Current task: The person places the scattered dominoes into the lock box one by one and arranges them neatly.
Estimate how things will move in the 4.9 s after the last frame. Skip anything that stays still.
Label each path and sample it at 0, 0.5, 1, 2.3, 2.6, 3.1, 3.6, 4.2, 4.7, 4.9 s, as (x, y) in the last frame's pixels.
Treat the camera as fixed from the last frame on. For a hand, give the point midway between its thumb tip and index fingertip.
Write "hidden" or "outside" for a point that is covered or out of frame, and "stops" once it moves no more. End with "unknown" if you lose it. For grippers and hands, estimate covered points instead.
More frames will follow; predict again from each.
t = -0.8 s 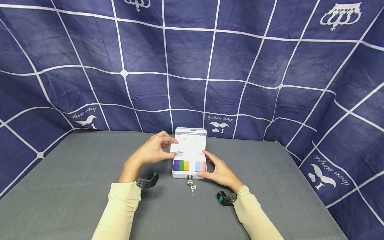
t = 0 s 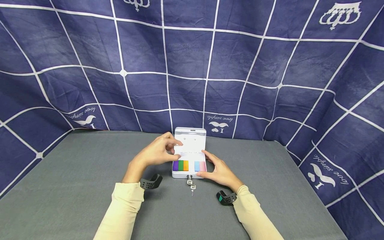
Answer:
white domino: (178, 150) (182, 153) (186, 155) (189, 159) (191, 159) (192, 160) (192, 161) stops
left hand: (178, 153) (182, 156) (186, 158) (190, 162) (191, 161) (192, 162) (192, 164) stops

